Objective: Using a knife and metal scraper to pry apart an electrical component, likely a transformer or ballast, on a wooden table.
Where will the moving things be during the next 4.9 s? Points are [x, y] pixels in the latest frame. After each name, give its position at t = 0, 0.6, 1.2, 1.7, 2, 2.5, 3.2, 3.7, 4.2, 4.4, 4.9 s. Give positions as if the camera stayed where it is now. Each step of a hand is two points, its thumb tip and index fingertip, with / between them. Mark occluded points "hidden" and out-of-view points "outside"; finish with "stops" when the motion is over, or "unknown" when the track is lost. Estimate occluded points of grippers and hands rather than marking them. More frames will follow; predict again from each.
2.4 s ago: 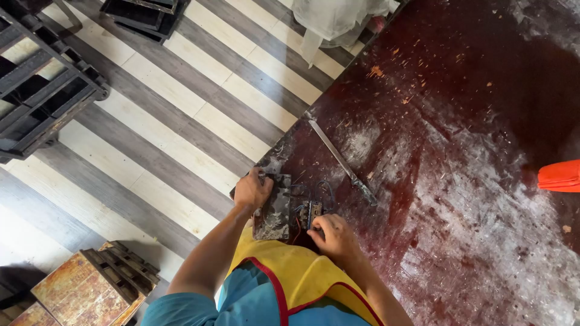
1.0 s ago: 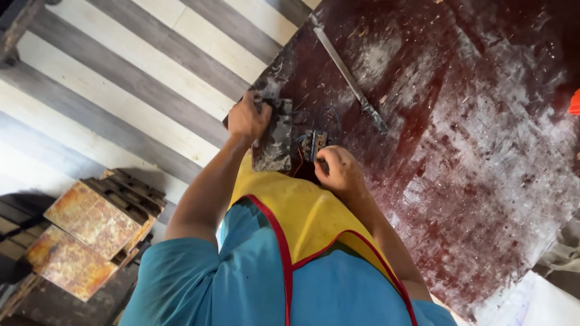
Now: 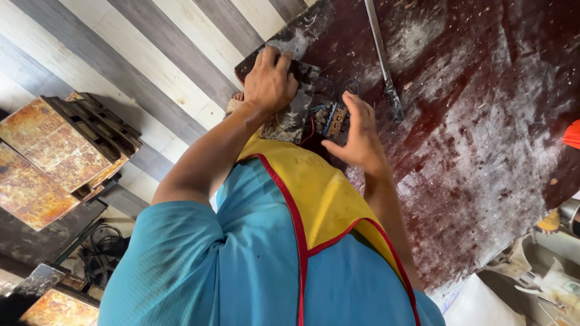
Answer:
black electrical contactor with wires: [325, 120] [326, 119] [322, 112] [328, 108] [330, 106] [327, 111] [328, 106] [328, 107] [325, 107] stops
blue plastic contactor cover: [336, 121] [340, 120] [391, 132] [385, 137] [365, 134] [374, 137] [357, 139] [357, 134] stops
left hand: [287, 78]/[287, 56] [318, 140]/[341, 99] [312, 135]/[333, 94] [317, 130]/[330, 81] [323, 125]/[333, 83] [314, 134]/[335, 90] [320, 123]/[333, 90] [320, 123]/[331, 89] [314, 127]/[331, 86] [310, 130]/[330, 85] [307, 127]/[329, 86]
right hand: [328, 135]/[350, 94] [331, 139]/[349, 96] [380, 146]/[407, 101] [410, 143]/[395, 109] [372, 130]/[371, 114] [405, 138]/[384, 112] [360, 147]/[365, 123] [353, 122]/[364, 107] [331, 107]/[339, 94] [329, 108]/[330, 96] [329, 107]/[330, 95]

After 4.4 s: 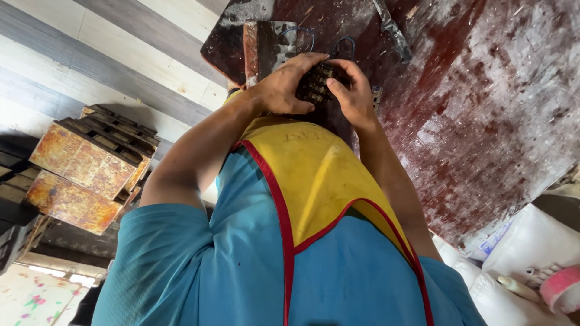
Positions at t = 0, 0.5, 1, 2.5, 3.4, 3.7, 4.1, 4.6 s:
black electrical contactor with wires: [319, 82] [319, 81] [318, 83] [316, 84] [317, 83] [315, 82] [316, 86] [328, 94]
left hand: [311, 109]/[324, 51] [307, 106]/[324, 53] [306, 108]/[322, 54] [305, 107]/[320, 55] [304, 107]/[320, 54] [304, 107]/[320, 55] [307, 113]/[325, 62] [317, 119]/[338, 67]
right hand: [328, 80]/[327, 64] [328, 79]/[328, 62] [324, 92]/[326, 64] [316, 99]/[328, 61] [322, 89]/[325, 63] [326, 80]/[328, 60] [337, 93]/[333, 60] [335, 107]/[344, 110]

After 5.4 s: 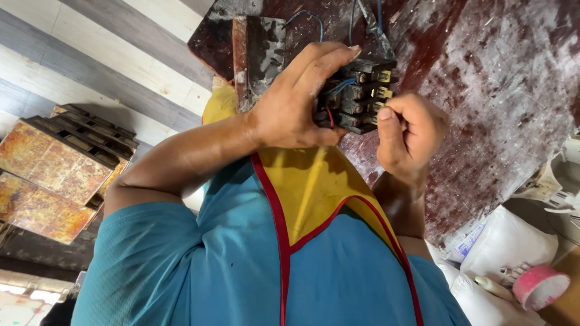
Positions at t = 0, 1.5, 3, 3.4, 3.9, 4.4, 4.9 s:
black electrical contactor with wires: [356, 94] [474, 108] [436, 158] [430, 157] [430, 161] [430, 169] [427, 179]
left hand: [338, 129]/[347, 54] [412, 159]/[443, 77] [388, 156]/[431, 121] [395, 156]/[423, 119] [388, 166]/[415, 127] [385, 181]/[419, 136] [396, 178]/[429, 142]
right hand: [390, 108]/[387, 122] [476, 174]/[533, 126] [454, 197]/[518, 140] [450, 191]/[511, 132] [454, 209]/[489, 142] [464, 217]/[481, 161] [454, 228]/[488, 163]

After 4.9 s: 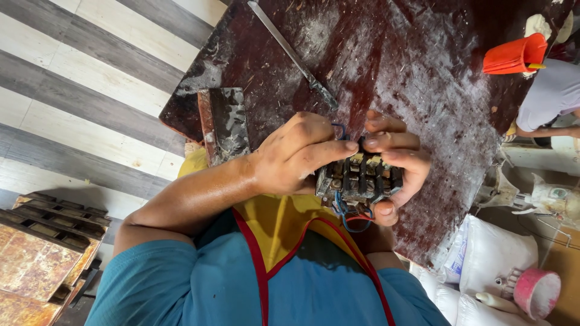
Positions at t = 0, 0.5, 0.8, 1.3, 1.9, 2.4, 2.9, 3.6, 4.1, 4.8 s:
black electrical contactor with wires: [359, 177] [355, 172] [354, 171] [351, 174] [350, 176] [351, 177] [351, 178] [349, 178] [348, 179] [351, 148]
left hand: [339, 184]/[348, 147] [332, 186]/[355, 138] [337, 189]/[353, 134] [344, 186]/[351, 147] [339, 187]/[349, 147] [341, 186]/[351, 157] [334, 183]/[347, 150] [337, 185]/[349, 150] [332, 188]/[350, 150] [333, 176]/[347, 104]
right hand: [389, 212]/[399, 155] [392, 209]/[376, 146] [394, 205]/[374, 145] [390, 207]/[369, 156] [384, 221]/[373, 154] [394, 220]/[369, 154] [394, 214]/[369, 156] [393, 211]/[367, 156] [385, 217]/[371, 156] [418, 145]/[367, 117]

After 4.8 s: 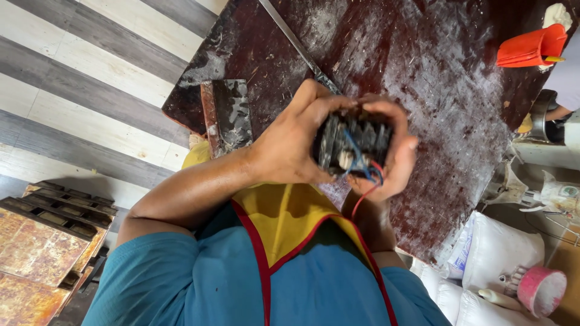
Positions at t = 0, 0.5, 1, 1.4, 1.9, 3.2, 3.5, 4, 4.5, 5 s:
black electrical contactor with wires: [354, 145] [363, 131] [365, 125] [364, 126] [347, 126] [350, 139] [347, 143] [343, 143] [347, 142] [355, 137]
metal scraper with wooden handle: [227, 117] [227, 117] [227, 117] [227, 117] [227, 117] [273, 88] [280, 91] [275, 86] [270, 95] [304, 136]
left hand: [336, 173]/[351, 99] [332, 174]/[349, 90] [333, 152]/[352, 94] [322, 142]/[338, 108] [251, 122]/[271, 96] [279, 128]/[294, 112] [288, 136]/[314, 124] [286, 132]/[313, 120] [290, 135]/[311, 119] [294, 149]/[299, 131]
right hand: [424, 142]/[372, 113] [389, 117]/[360, 103] [401, 117]/[367, 96] [400, 119]/[366, 100] [372, 153]/[385, 135] [380, 138]/[355, 115] [383, 142]/[352, 119] [380, 138]/[347, 114] [375, 144]/[356, 114] [362, 159]/[375, 117]

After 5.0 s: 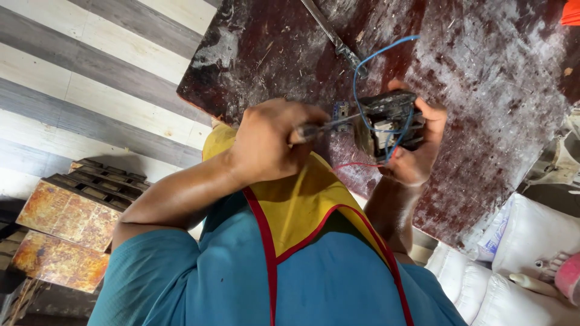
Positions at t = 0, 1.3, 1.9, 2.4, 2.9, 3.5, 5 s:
black electrical contactor with wires: [388, 124] [362, 127] [357, 137] [363, 131] [402, 140] [384, 146] [384, 142]
metal scraper with wooden handle: [322, 128] [262, 113] [261, 114] [257, 113] [270, 97] [338, 80] [342, 123]
left hand: [315, 137]/[321, 118] [337, 118]/[343, 109] [327, 126]/[336, 111] [317, 112]/[320, 103] [259, 100]/[259, 93] [334, 146]/[356, 137] [318, 124]/[339, 116]
right hand: [393, 150]/[415, 99] [394, 134]/[380, 100] [371, 151]/[374, 105] [383, 146]/[371, 109] [434, 146]/[412, 120] [433, 136]/[377, 129] [422, 151]/[390, 115]

